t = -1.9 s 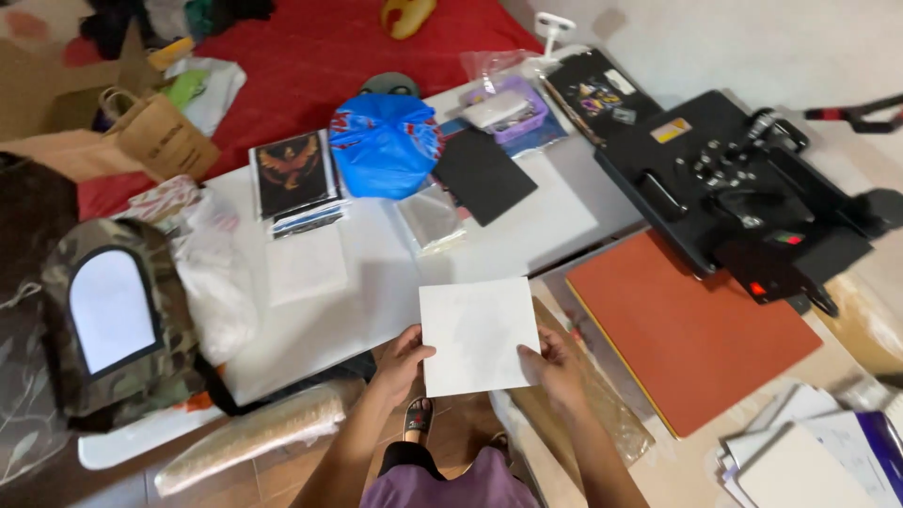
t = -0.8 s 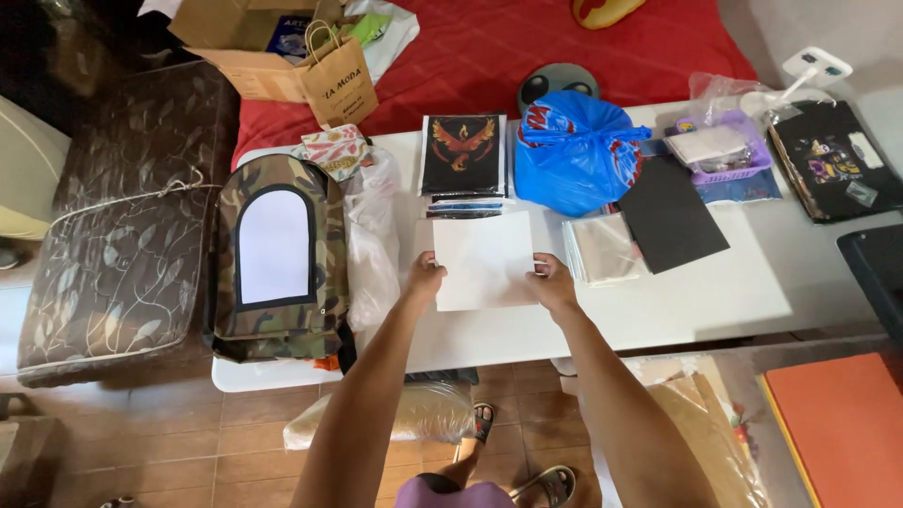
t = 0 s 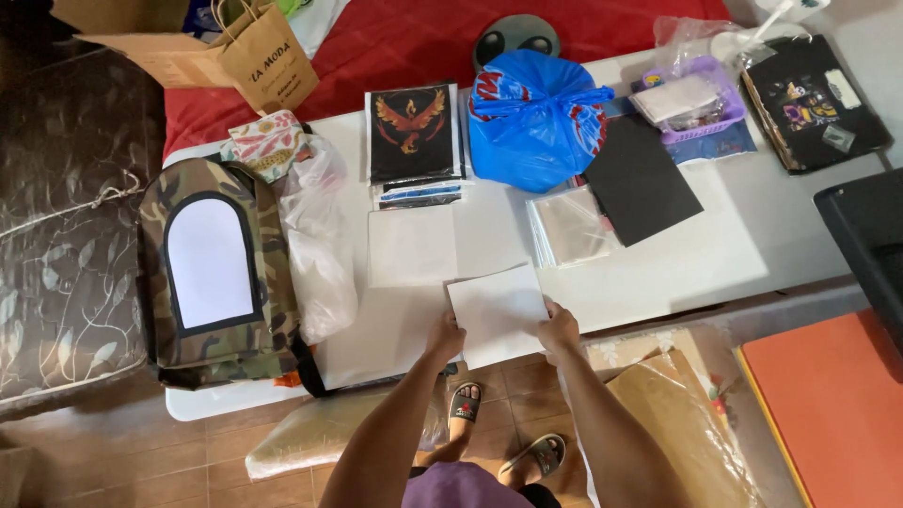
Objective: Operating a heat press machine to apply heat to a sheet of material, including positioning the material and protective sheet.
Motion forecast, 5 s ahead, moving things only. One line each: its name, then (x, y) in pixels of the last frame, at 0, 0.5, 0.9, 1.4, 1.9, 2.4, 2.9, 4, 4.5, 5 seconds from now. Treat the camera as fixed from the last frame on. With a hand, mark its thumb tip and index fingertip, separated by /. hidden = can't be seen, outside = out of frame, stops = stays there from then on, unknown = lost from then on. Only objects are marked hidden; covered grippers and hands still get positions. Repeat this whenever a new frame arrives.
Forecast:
white square sheet: (499, 313) (495, 319) (502, 313) (517, 296) (504, 242) (514, 236) stops
stack of clear plastic sleeves: (571, 227) (571, 227) (592, 213) (632, 197) (618, 196) stops
black rectangular mat: (639, 179) (639, 179) (649, 175) (680, 154) (659, 154) stops
purple plastic basket: (687, 100) (687, 100) (687, 100) (715, 74) (702, 80) stops
left hand: (467, 332)/(461, 319) (456, 333)/(455, 322) (460, 324)/(459, 312) (476, 303)/(474, 292) (464, 256)/(462, 247) (514, 290)/(506, 269) outside outside outside outside
right hand: (539, 329)/(539, 306) (508, 266)/(528, 252) (530, 239)/(554, 227) (571, 231)/(585, 222) (542, 251)/(558, 245) (578, 310)/(589, 298) outside outside outside outside

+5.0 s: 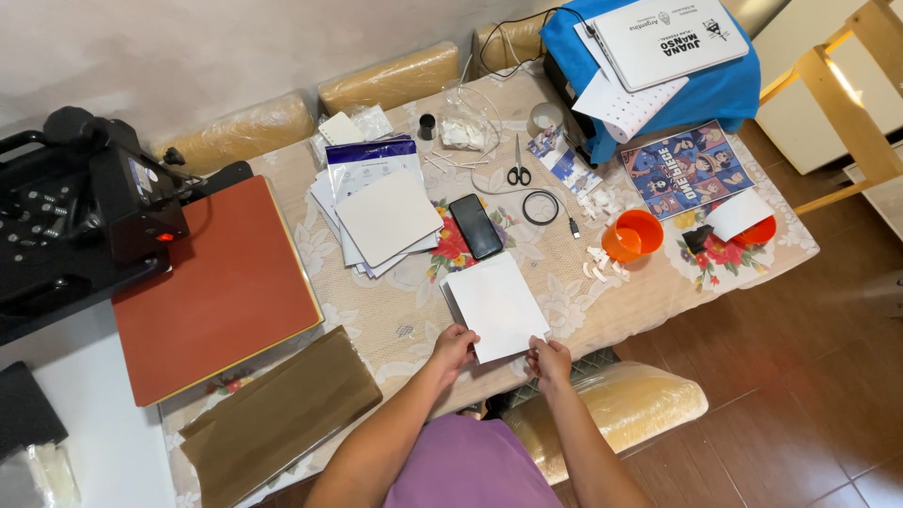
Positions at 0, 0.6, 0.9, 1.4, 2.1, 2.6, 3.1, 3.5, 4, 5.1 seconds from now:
white square sheet: (498, 306) (433, 303) (302, 337) (90, 388) (103, 335) (92, 311) (75, 301) (69, 306) (15, 303) (15, 303)
brown protective sheet: (279, 416) (279, 416) (279, 416) (279, 416) (279, 416) (279, 416) (279, 416) (279, 416) (268, 412) (192, 366)
left hand: (481, 336)/(476, 333) (427, 344)/(425, 305) (303, 360)/(306, 318) (150, 393)/(161, 365) (192, 361)/(184, 355) (177, 343)/(172, 337) (169, 330)/(161, 327) (171, 338)/(166, 335) (195, 461)/(196, 485) (112, 421)/(127, 410)
right hand: (528, 339)/(546, 344) (492, 305)/(503, 297) (400, 294)/(411, 271) (248, 312)/(267, 284) (245, 344)/(252, 309) (244, 324)/(238, 293) (238, 313)/(231, 293) (245, 312)/(240, 296) (333, 383)/(366, 356) (274, 325)/(284, 325)

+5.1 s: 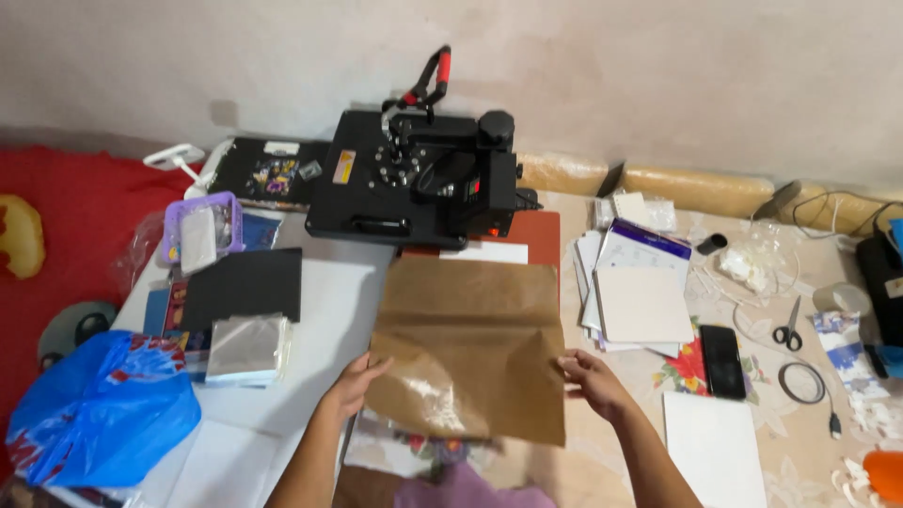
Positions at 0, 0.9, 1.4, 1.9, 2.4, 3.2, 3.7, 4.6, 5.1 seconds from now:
brown protective sheet: (468, 349) (477, 309) (482, 295) (483, 296) (484, 293) (491, 351) stops
black swing-away heat press: (399, 174) (399, 174) (399, 174) (399, 174) (399, 174) (399, 174) (400, 177) (463, 262) (474, 263)
left hand: (399, 357)/(395, 350) (403, 311)/(382, 311) (391, 325)/(371, 310) (391, 319)/(381, 305) (393, 301)/(385, 294) (379, 257)/(370, 240) (384, 240)/(386, 225) (527, 305)/(540, 279) (406, 257)/(387, 245)
right hand: (556, 358)/(553, 360) (566, 338)/(584, 325) (565, 352)/(576, 338) (570, 349)/(574, 345) (566, 349)/(568, 347) (587, 356)/(588, 353) (562, 417)/(559, 414) (527, 313)/(552, 295) (544, 296)/(565, 277)

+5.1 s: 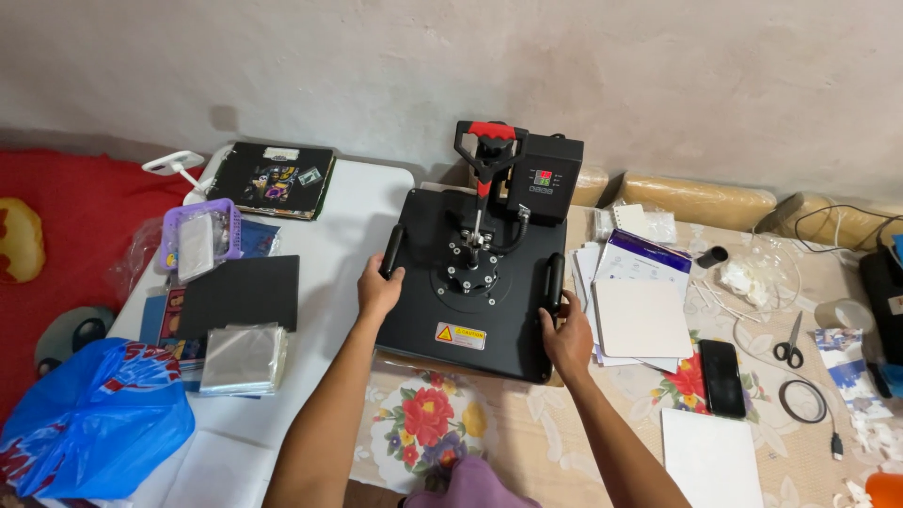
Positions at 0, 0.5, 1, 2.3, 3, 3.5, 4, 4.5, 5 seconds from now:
left hand: (403, 270)/(384, 257) (413, 285)/(390, 266) (419, 310)/(395, 282) (536, 193)/(525, 125) (528, 168)/(515, 133) (530, 159)/(513, 139) stops
right hand: (540, 311)/(563, 292) (557, 302)/(577, 282) (551, 248)/(561, 211) (554, 282)/(554, 257) (557, 288)/(547, 269) (559, 286)/(546, 274) (559, 289)/(545, 278) stops

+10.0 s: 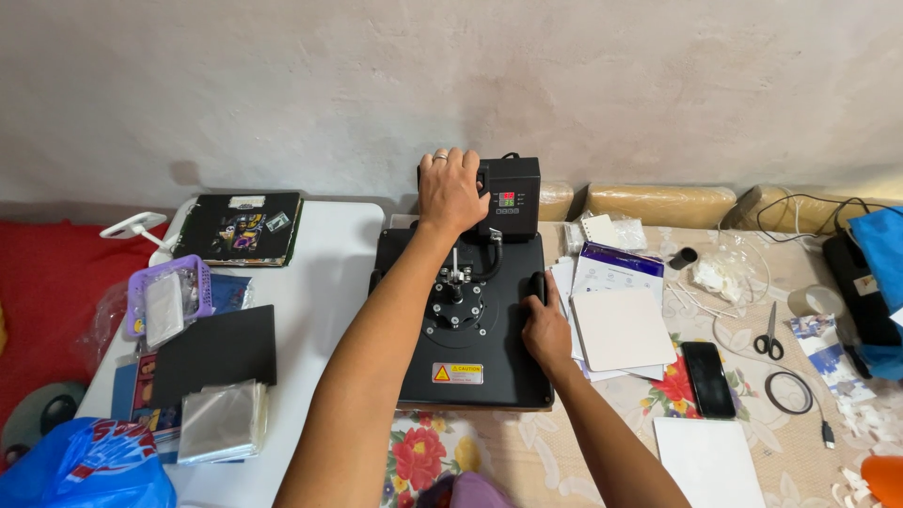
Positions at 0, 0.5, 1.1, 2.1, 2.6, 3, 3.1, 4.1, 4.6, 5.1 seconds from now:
right hand: (534, 316)/(522, 306) (535, 316)/(522, 307) (534, 316)/(522, 307) (535, 316)/(522, 307) (523, 316)/(524, 295) (603, 347)/(616, 356) (604, 353)/(610, 364) (604, 339)/(596, 356) (623, 327)/(613, 338) (606, 328)/(604, 350)

